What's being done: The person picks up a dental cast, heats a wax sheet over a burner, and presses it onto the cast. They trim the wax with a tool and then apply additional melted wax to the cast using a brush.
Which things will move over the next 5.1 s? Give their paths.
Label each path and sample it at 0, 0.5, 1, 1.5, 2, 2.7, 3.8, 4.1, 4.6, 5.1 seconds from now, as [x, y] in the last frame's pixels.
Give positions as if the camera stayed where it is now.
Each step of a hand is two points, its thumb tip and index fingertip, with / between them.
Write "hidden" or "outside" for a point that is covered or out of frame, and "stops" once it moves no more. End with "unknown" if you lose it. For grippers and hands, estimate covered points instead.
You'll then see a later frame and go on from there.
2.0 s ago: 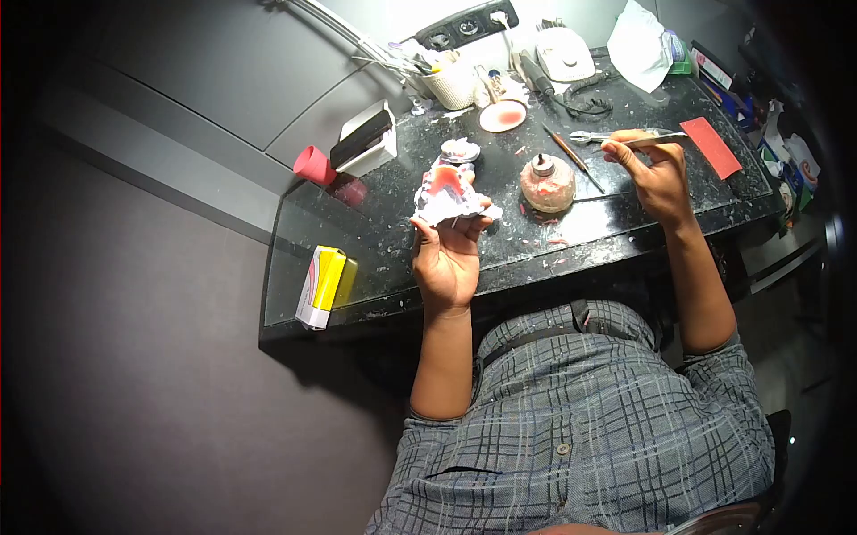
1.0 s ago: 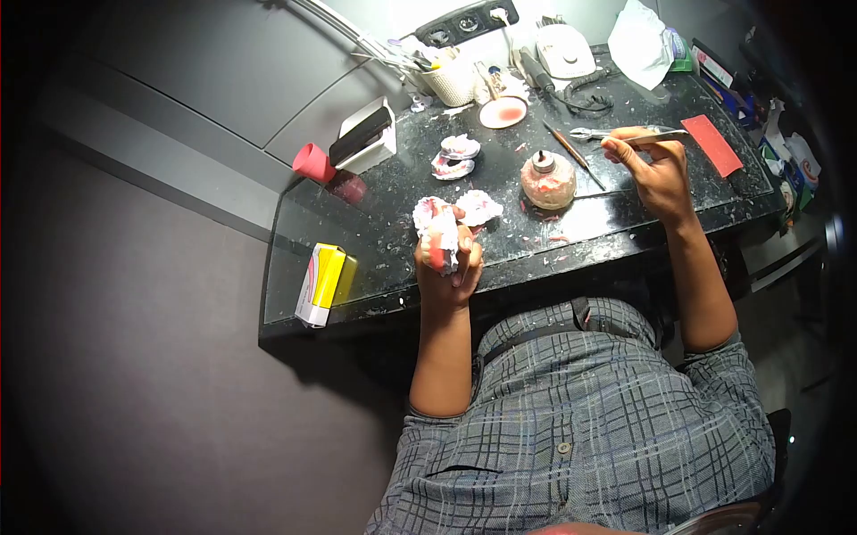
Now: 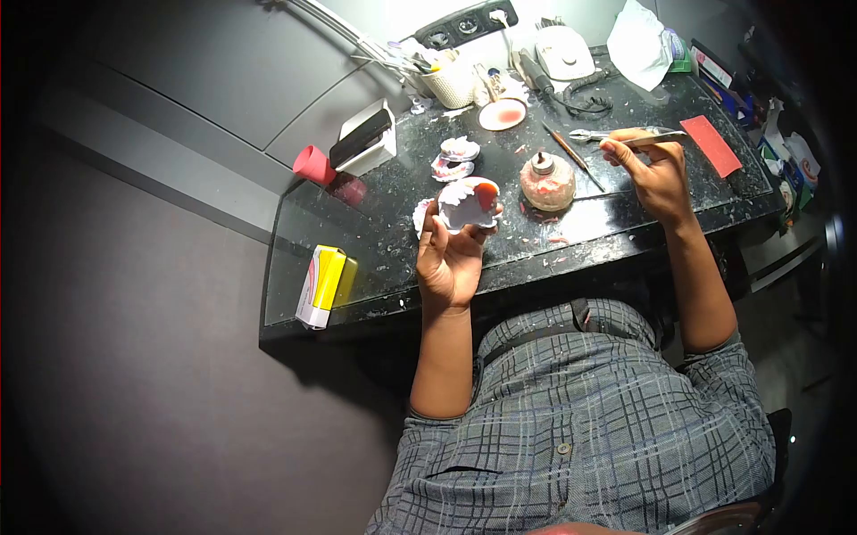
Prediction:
small white dental cast with red wax: [469, 205] [469, 197] [465, 195] [460, 198] [458, 193] [463, 198] [450, 211] [383, 227] [371, 236] [369, 243]
metal wax knife: [652, 139] [650, 140] [650, 139] [649, 140] [648, 140] [647, 140] [648, 140] [649, 141] [656, 135] [659, 173]
left hand: [429, 214]/[446, 187] [456, 225]/[445, 185] [461, 215]/[444, 189] [471, 212]/[434, 193] [450, 209]/[427, 188] [491, 224]/[426, 182] [457, 231]/[432, 187] [385, 232]/[359, 205] [375, 225]/[364, 206] [365, 222]/[337, 222]
right hand: [610, 140]/[605, 138] [610, 140]/[606, 138] [609, 142]/[605, 139] [610, 142]/[606, 139] [610, 142]/[606, 140] [611, 142]/[606, 141] [609, 142]/[605, 139] [605, 144]/[605, 140] [614, 133]/[613, 134] [658, 198]/[687, 194]

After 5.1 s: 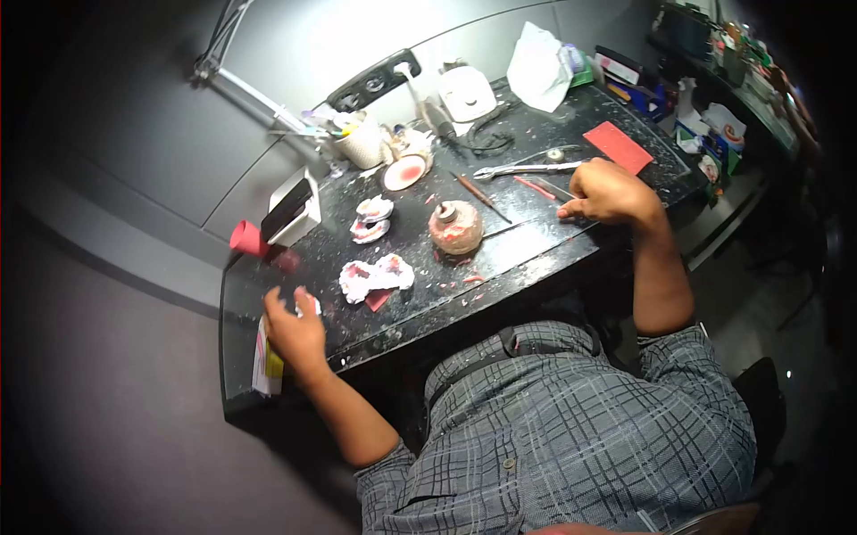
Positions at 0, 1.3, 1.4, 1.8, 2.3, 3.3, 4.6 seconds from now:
metal wax knife: [562, 191] [541, 196] [542, 194] [548, 195] [524, 220] stops
pink wax sheet: [378, 298] [378, 292] [378, 294] [362, 266] [475, 300] [517, 316] [513, 321]
large white plaster dental cast: [392, 273] [392, 273] [385, 282] [403, 289] stops
left hand: [297, 292]/[273, 295] [376, 293]/[362, 276] [371, 294]/[360, 276] [342, 278]/[342, 274] [471, 296]/[471, 283] [504, 319]/[498, 319] [498, 331]/[493, 342]
right hand: [565, 215]/[595, 204] [550, 197]/[570, 189] [550, 196]/[570, 187] [551, 195]/[572, 185] [479, 318]/[493, 295] [521, 313]/[524, 303] [516, 313]/[549, 301]

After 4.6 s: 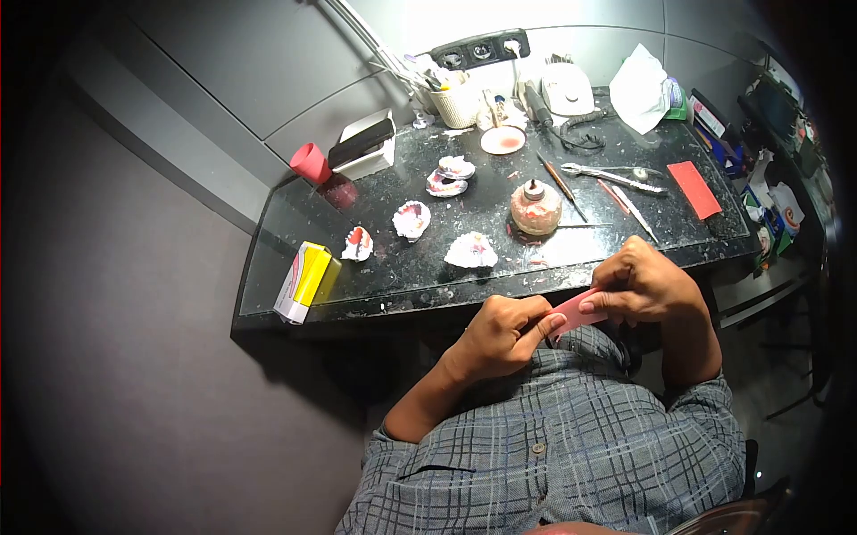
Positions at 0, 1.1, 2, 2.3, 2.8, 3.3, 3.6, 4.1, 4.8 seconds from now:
pink wax sheet: [576, 312] [571, 269] [559, 176] [554, 180] [551, 180] [549, 179] [545, 177] [538, 177] [534, 176]
large white plaster dental cast: [470, 250] [470, 250] [468, 212] [469, 221] [471, 225] [473, 226] stops
left hand: [561, 317]/[551, 327] [481, 262]/[454, 235] [486, 215]/[462, 196] [487, 223]/[466, 204] [488, 229]/[463, 210] [493, 233]/[464, 209] stops
right hand: [585, 305]/[614, 303] [600, 262]/[601, 258] [587, 186]/[589, 180] [582, 189]/[582, 182] [579, 188]/[582, 182] [578, 187]/[580, 182] [574, 183]/[576, 178] [563, 184]/[566, 178] [562, 185]/[564, 179]

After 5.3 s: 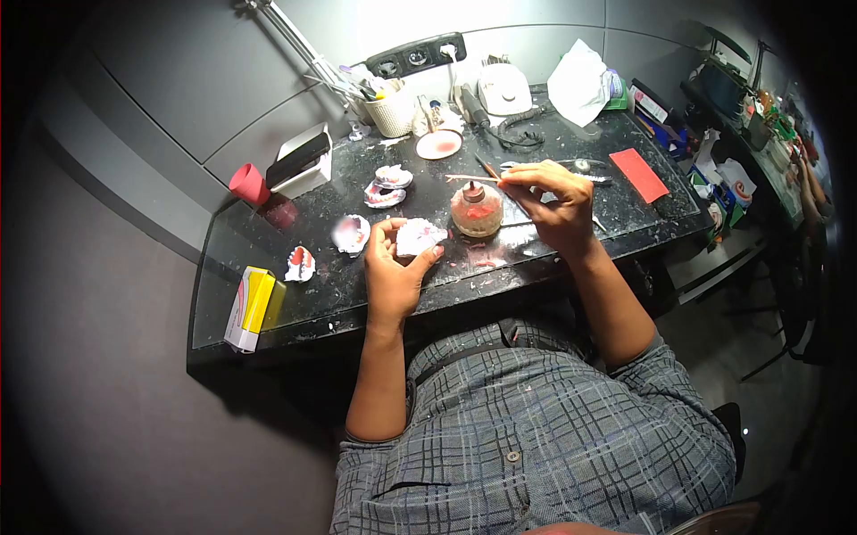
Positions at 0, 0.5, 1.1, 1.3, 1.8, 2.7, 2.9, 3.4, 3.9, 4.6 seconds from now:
pink wax sheet: [475, 178] [487, 176] [487, 175] [488, 177] [493, 174] [482, 176] [481, 182] [476, 172] [479, 185] [472, 248]
large white plaster dental cast: [420, 237] [421, 237] [420, 237] [420, 237] [420, 237] [419, 238] [419, 238] [419, 238] [424, 238] [442, 258]
right hand: [506, 185]/[507, 178] [519, 180]/[519, 175] [519, 180]/[520, 175] [521, 181]/[521, 176] [522, 178]/[523, 172] [513, 161]/[505, 170] [513, 167]/[504, 174] [504, 160]/[495, 168] [504, 167]/[495, 175] [488, 225]/[490, 229]

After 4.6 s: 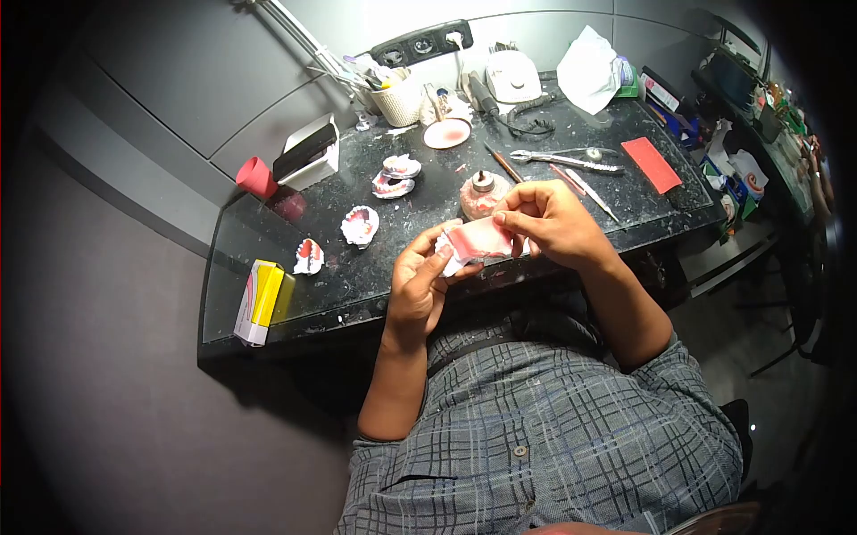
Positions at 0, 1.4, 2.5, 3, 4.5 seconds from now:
pink wax sheet: [482, 239] [476, 252] [479, 267] [479, 278] [475, 272]
large white plaster dental cast: [451, 250] [468, 255] [471, 265] [469, 265] [465, 253]
left hand: [445, 242]/[459, 219] [466, 250]/[473, 229] [464, 264]/[461, 242] [459, 258]/[462, 241] [453, 266]/[453, 251]
right hand: [498, 216]/[500, 220] [478, 250]/[490, 238] [476, 268]/[480, 258] [474, 264]/[476, 256] [468, 258]/[468, 262]

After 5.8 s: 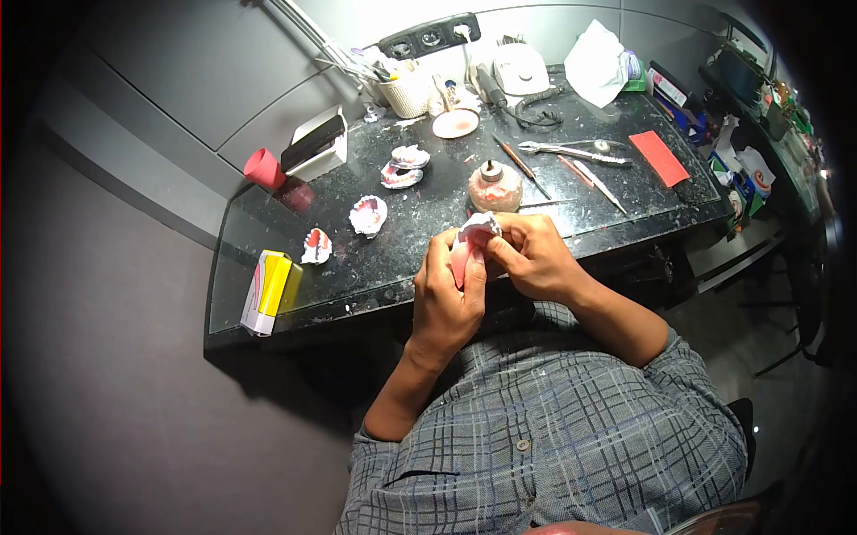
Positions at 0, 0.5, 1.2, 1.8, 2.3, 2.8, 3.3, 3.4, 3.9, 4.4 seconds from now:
pink wax sheet: [465, 255] [476, 259] [470, 287] [472, 298] [470, 300] [485, 326] [496, 333] [480, 312] [447, 275] [454, 276]
large white plaster dental cast: [478, 231] [487, 238] [481, 295] [486, 302] [487, 307] [502, 321] [498, 324] [496, 286] [473, 262] [473, 256]
left hand: [475, 254]/[460, 230] [493, 275]/[478, 249] [475, 322]/[458, 271] [479, 339]/[474, 293] [478, 340]/[473, 294] [485, 358]/[477, 319] [490, 361]/[479, 325] [480, 358]/[466, 305] [460, 275]/[455, 251] [460, 269]/[447, 242]
right hand: [479, 232]/[479, 245] [485, 237]/[486, 264] [494, 325]/[495, 273] [502, 327]/[502, 286] [499, 327]/[501, 291] [503, 338]/[510, 316] [504, 336]/[511, 319] [503, 314]/[509, 302] [493, 269]/[473, 212] [487, 269]/[468, 229]

